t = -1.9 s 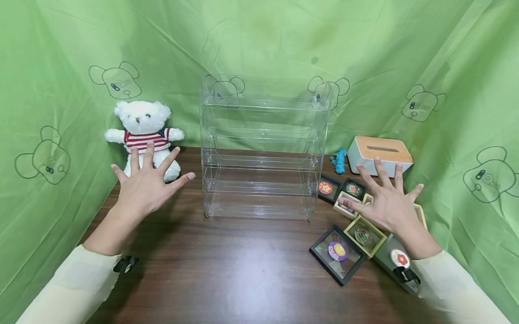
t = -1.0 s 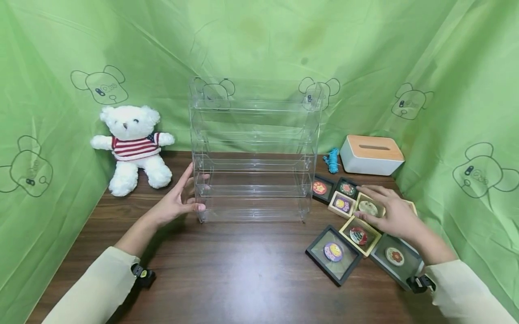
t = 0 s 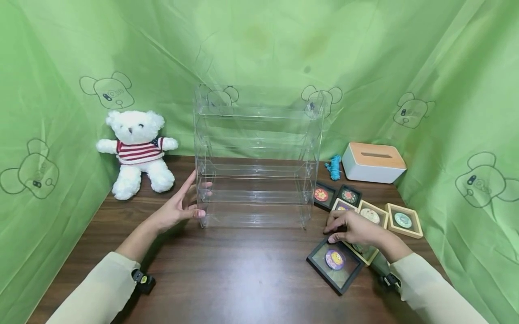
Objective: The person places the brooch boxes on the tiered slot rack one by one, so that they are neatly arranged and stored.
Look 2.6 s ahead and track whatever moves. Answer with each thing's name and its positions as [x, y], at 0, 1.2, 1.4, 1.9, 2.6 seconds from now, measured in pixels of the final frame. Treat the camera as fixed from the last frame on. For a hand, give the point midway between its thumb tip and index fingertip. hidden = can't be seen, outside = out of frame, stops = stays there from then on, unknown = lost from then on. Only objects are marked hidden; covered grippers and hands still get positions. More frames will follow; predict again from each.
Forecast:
large black frame box with purple brooch: [335, 262] [336, 232] [341, 216] [348, 163] [316, 99]
right hand: [326, 239] [346, 214] [355, 200] [371, 151] [341, 85]

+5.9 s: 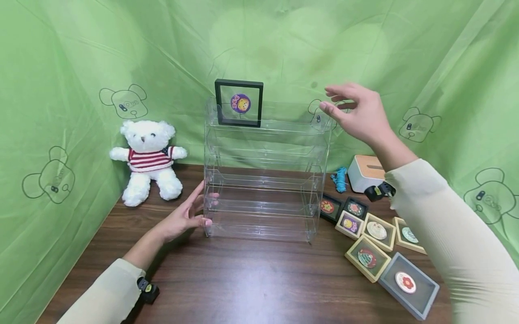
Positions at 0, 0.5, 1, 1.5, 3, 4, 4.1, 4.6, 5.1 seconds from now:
gray frame box with red flower brooch: [408, 284] [408, 284] [408, 284] [408, 284] [409, 285] [419, 284] [420, 281] [405, 251] [378, 209]

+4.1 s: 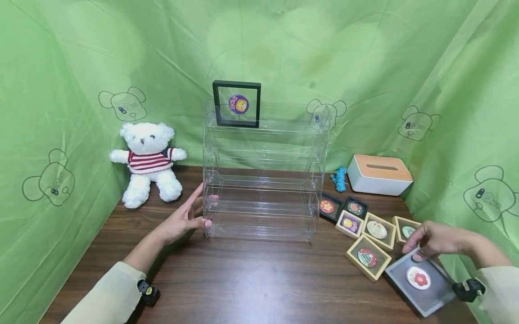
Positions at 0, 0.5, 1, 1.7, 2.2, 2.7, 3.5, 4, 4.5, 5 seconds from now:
gray frame box with red flower brooch: [420, 280] [405, 250] [377, 208] [369, 168] [354, 136] [328, 92] [311, 93] [302, 107] stops
right hand: [415, 257] [407, 231] [395, 195] [392, 156] [379, 122] [356, 79] [333, 79] [317, 88] [313, 89] [329, 85]

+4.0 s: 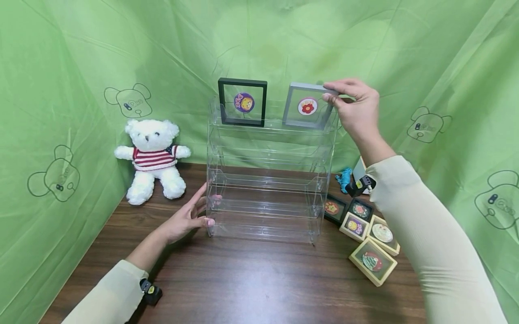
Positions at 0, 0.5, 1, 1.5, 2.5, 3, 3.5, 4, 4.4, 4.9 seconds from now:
black frame box with red star brooch: [333, 209] [333, 209] [333, 209] [333, 209] [333, 209] [332, 209] [332, 203] [335, 198] [342, 194] [360, 184]
right hand: [325, 87] [320, 88] [337, 84] [351, 119] [325, 196] [327, 196] [331, 190] [340, 188] [349, 184] [370, 175]

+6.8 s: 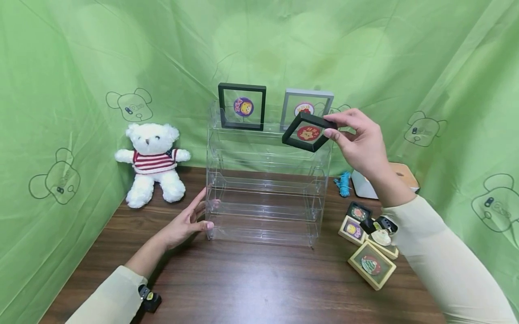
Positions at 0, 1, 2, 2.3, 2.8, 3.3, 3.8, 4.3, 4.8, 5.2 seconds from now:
black frame box with red star brooch: [308, 132] [299, 147] stops
right hand: [325, 124] [310, 135] [315, 135] [329, 138] [343, 164] [348, 191] [354, 205] [351, 215] [357, 218] [365, 221]

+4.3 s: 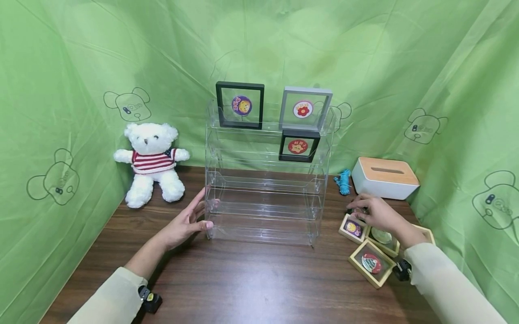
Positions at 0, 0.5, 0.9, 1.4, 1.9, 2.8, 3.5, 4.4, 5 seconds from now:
wooden frame box with cream brooch: [382, 237] [382, 237] [382, 237] [382, 237] [383, 235] [385, 230] [385, 215] [348, 166] [275, 146]
right hand: [351, 213] [357, 216] [365, 219] [385, 227] [392, 231] [394, 222] [400, 206] [365, 157] [287, 136]

